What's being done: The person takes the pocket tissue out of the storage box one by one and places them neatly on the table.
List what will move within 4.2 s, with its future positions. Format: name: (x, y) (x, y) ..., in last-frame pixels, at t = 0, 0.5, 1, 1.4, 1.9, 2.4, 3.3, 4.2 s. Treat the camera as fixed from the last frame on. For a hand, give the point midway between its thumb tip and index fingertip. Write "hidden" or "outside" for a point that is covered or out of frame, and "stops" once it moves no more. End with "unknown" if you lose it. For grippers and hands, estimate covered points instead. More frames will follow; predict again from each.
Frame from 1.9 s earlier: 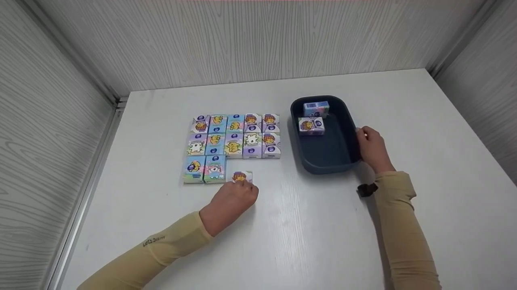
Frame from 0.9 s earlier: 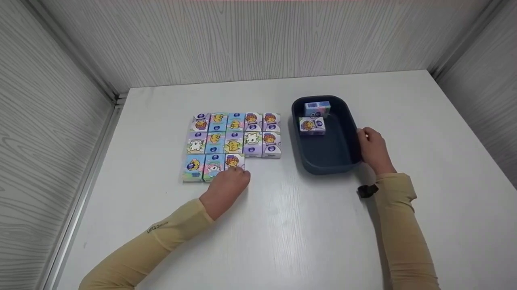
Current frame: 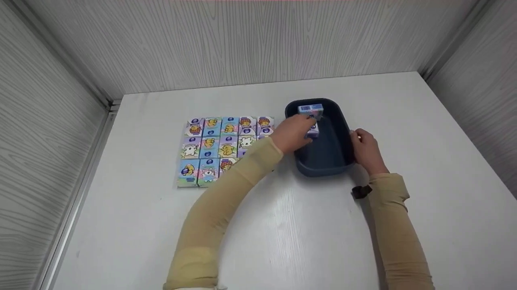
purple tissue pack with orange cartoon figure: (310, 130) (309, 128) (311, 133) (325, 125) (289, 146) (259, 180) (253, 180) (247, 170)
left hand: (310, 128) (305, 122) (307, 129) (319, 123) (288, 143) (259, 179) (254, 190) (256, 174)

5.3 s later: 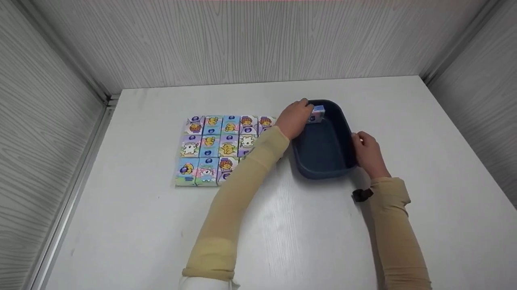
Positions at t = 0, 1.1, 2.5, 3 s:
blue and pink tissue pack: (313, 114) (316, 105) (270, 187) (270, 177)
left hand: (304, 108) (308, 100) (276, 199) (272, 190)

